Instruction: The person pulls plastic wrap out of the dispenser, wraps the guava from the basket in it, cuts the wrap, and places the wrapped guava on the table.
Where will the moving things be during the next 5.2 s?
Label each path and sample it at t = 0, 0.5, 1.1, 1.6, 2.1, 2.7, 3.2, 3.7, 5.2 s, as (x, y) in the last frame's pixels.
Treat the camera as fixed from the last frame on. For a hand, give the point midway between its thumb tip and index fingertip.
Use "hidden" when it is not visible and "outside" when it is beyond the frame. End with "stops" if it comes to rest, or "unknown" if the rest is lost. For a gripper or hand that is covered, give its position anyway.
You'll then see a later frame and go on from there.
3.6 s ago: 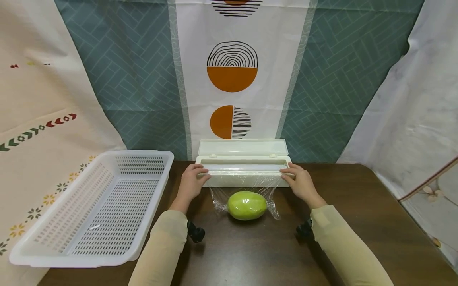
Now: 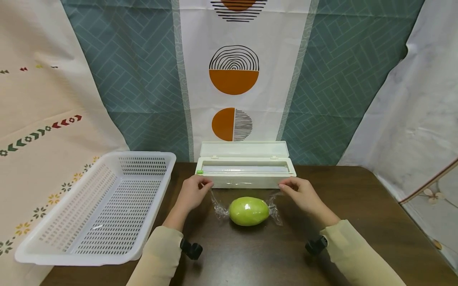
green guava: (249, 211) (250, 212) (250, 211) (251, 212) (250, 209) (249, 206) (249, 192) (251, 192) (252, 201)
sheet of clear plastic wrap: (248, 203) (249, 206) (249, 210) (249, 210) (249, 209) (248, 205) (249, 194) (251, 193) (254, 201)
left hand: (210, 185) (210, 193) (210, 205) (212, 213) (213, 211) (211, 203) (225, 194) (244, 192) (250, 202)
right hand: (277, 187) (280, 197) (279, 215) (276, 221) (275, 215) (275, 208) (274, 206) (271, 199) (266, 202)

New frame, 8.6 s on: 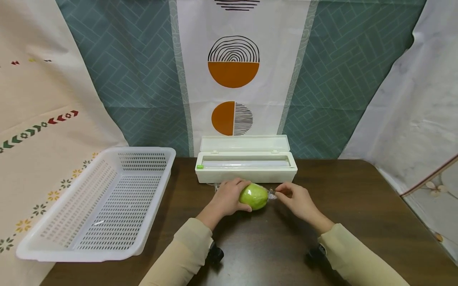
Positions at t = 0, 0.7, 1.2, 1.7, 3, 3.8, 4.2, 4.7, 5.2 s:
left hand: (250, 197) (250, 197) (250, 197) (250, 198) (250, 196) (243, 197) (230, 196) stops
right hand: (272, 195) (266, 196) (267, 200) (266, 201) (260, 194) (250, 198) stops

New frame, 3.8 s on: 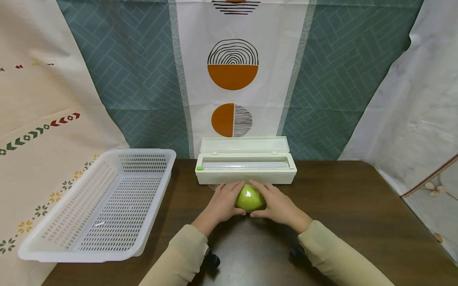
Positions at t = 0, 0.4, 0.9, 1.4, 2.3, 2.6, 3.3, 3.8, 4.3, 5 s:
left hand: (243, 198) (230, 197) (229, 199) (226, 197) (230, 195) (229, 196) (229, 194) (220, 196) (224, 196) (227, 198)

